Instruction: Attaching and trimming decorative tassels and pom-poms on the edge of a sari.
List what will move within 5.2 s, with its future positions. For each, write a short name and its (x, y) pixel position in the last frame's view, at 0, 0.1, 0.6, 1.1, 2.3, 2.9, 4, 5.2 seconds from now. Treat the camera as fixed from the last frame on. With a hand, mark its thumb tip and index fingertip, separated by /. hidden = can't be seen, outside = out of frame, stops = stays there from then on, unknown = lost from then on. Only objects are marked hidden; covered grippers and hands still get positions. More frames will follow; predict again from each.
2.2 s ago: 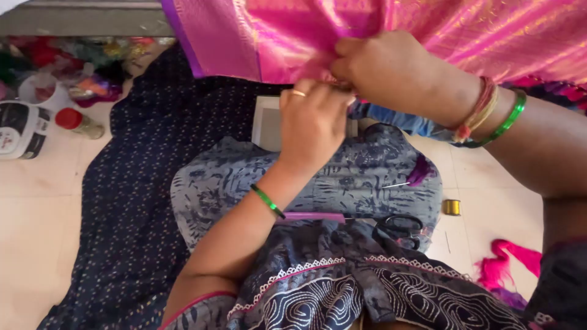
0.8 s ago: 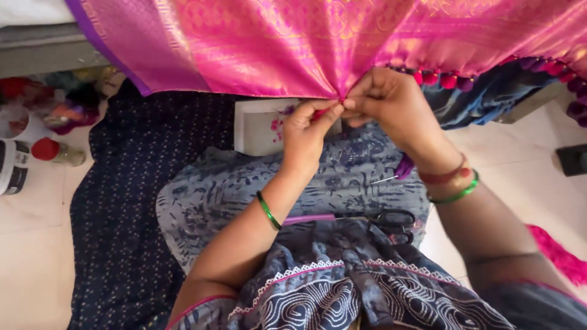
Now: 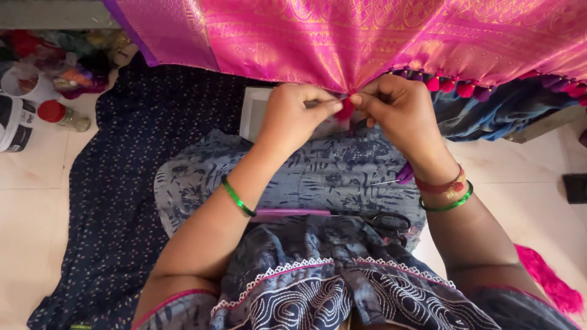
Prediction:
pink thread tassel: (345, 110) (346, 110) (350, 112) (354, 115) (347, 104) (347, 113) (347, 111) (340, 124)
left hand: (339, 105)/(335, 102) (326, 99)/(322, 95) (354, 121)/(348, 113) (349, 108)/(347, 105) (357, 130)/(355, 120) (336, 109)/(333, 104) (339, 105)/(339, 105) (329, 101)/(322, 103)
right hand: (355, 97)/(356, 99) (354, 98)/(356, 99) (359, 104)/(361, 98) (363, 99)/(359, 86) (359, 114)/(361, 112) (372, 105)/(369, 101) (351, 97)/(354, 80) (367, 100)/(374, 98)

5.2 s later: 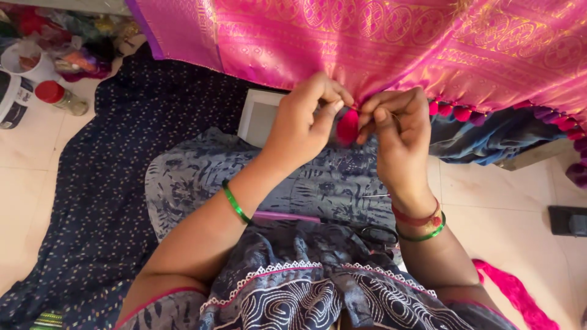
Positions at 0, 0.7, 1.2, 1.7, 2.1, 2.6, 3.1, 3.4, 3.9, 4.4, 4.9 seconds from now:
pink and gold sari: (358, 46) (351, 46) (341, 50) (355, 53) (351, 49) (357, 45) (353, 42) (353, 44) (355, 41) (358, 36) (366, 41)
black-handled scissors: (361, 231) (361, 231) (353, 233) (410, 212) (380, 164) (410, 156) (398, 125) (395, 122) (377, 208) (349, 222) (349, 222)
pink thread tassel: (348, 126) (336, 102) (334, 94) (332, 86) (326, 90) (324, 94) (332, 105) (332, 109) (344, 89) (350, 92) (357, 101)
left hand: (340, 102)/(334, 103) (333, 116)/(331, 113) (321, 76)/(316, 79) (325, 86)/(319, 88) (309, 94)/(306, 98) (335, 76)/(341, 83) (333, 96)/(342, 98) (335, 99)/(341, 100) (340, 92)/(346, 82) (336, 86)/(346, 95) (335, 67)/(374, 77)
right hand: (375, 105)/(383, 104) (351, 150)/(353, 148) (388, 261)/(369, 239) (414, 256)/(417, 246) (404, 202)/(407, 201) (428, 199)/(449, 189) (424, 168)/(441, 141) (422, 160)/(437, 139) (396, 230)/(405, 221) (438, 123)/(432, 111) outside/(581, 77)

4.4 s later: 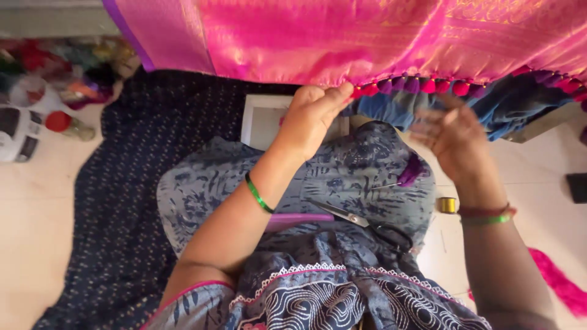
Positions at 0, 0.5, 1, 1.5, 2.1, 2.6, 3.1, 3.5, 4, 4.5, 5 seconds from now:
pink and gold sari: (358, 37) (370, 39) (352, 51) (354, 54) (350, 55) (356, 50) (356, 52) (355, 49) (353, 53) (356, 44) (353, 71)
black-handled scissors: (364, 223) (364, 223) (364, 223) (364, 223) (433, 225) (479, 128) (470, 126) (468, 132) (457, 124) (415, 199) (374, 237)
pink thread tassel: (355, 93) (371, 97) (351, 96) (348, 96) (335, 85) (339, 83) (338, 83) (340, 77) (342, 80) (343, 83) (353, 89)
left hand: (341, 88)/(351, 96) (338, 69)/(378, 75) (374, 91)/(376, 88) (337, 67)/(368, 75) (373, 80)/(376, 83) (375, 87)/(376, 89) (373, 86)/(374, 89) (363, 74)/(361, 82) (365, 89)/(365, 96) (325, 54)/(339, 73) (349, 75)/(353, 77)
right hand: (449, 114)/(441, 102) outside (581, 84)/(566, 69) (415, 210)/(399, 203) (457, 250)/(451, 236) (530, 174)/(533, 155) (507, 171)/(528, 154) (506, 174)/(525, 156) (491, 166)/(505, 146) (437, 221)/(435, 207) (405, 203)/(399, 202)

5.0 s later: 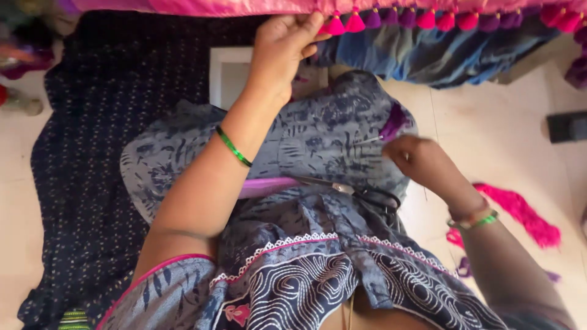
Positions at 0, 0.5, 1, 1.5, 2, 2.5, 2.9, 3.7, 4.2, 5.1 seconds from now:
pink and gold sari: (321, 6) (330, 4) (330, 4) (330, 4) outside (345, 1) outside outside outside outside
purple thread bundle: (393, 124) (380, 138) (365, 155) (404, 120) (348, 94) (343, 98) (335, 119) (348, 99) (342, 89) (339, 87)
pink thread tassel: (321, 27) (361, 73) stops
left hand: (319, 15)/(325, 18) (312, 102)/(334, 114) (372, 135)/(376, 117) (315, 63)/(313, 45) (334, 65)/(338, 68) (343, 69)/(350, 67) (353, 75)/(361, 71) (347, 67)/(362, 75) (342, 56)/(357, 57) (336, 84)/(349, 87)
right hand: (386, 160)/(380, 159) (383, 144)/(370, 132) (373, 127)/(376, 121) (408, 73)/(407, 60) (352, 73)/(350, 73) (362, 75)/(375, 57) (393, 95)/(386, 75) (401, 44)/(412, 45) (402, 32)/(407, 35) (329, 176)/(332, 144)

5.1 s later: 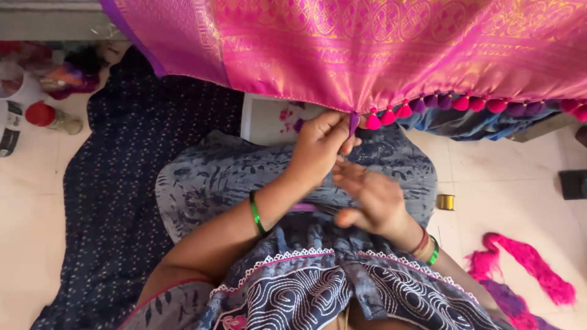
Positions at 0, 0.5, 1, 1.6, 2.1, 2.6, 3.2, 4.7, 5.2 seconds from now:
pink and gold sari: (358, 50) (353, 69) (358, 70) (363, 71) (367, 56) (363, 56) (362, 55) (361, 60) (363, 54)
pink plastic comb: (302, 208) (302, 208) (278, 206) (375, 119) (391, 127) (394, 126) (391, 127) (343, 203) (343, 203)
purple thread bundle: (353, 125) hidden hidden hidden (345, 108) (343, 108) (342, 109) hidden hidden
left hand: (351, 123)/(363, 126) (340, 102)/(336, 96) unknown
right hand: (340, 205)/(345, 176) (358, 100)/(352, 98) (311, 201)/(306, 194) (390, 125)/(375, 112) (388, 127)/(381, 116) (388, 125)/(381, 117) (393, 118)/(383, 110) (357, 110)/(353, 110) (362, 100)/(361, 80)

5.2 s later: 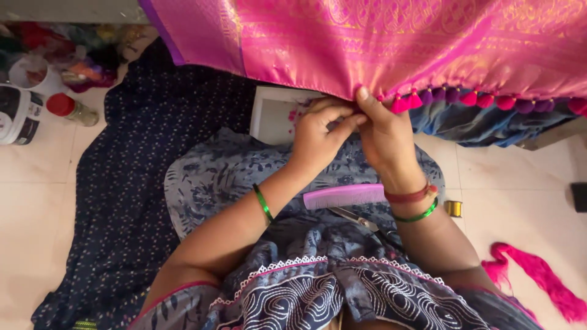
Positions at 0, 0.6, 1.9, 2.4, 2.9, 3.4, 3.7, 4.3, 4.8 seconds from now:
pink and gold sari: (371, 42) (368, 28) (371, 30) (357, 53) (360, 58) (360, 63) (354, 62) (359, 57) (367, 57)
purple thread bundle: hidden hidden (357, 135) (357, 131) (356, 127) (362, 127) (362, 125) (361, 121) hidden
left hand: (361, 116)/(354, 108) (354, 113)/(361, 118) (360, 121)/(360, 122) (355, 115)/(362, 122) (350, 112)/(356, 118) (355, 114)/(360, 122) (354, 113)/(363, 115) (358, 106)/(365, 111) (362, 114)/(362, 121)
right hand: (369, 90)/(369, 70) (367, 126)/(356, 136) unknown

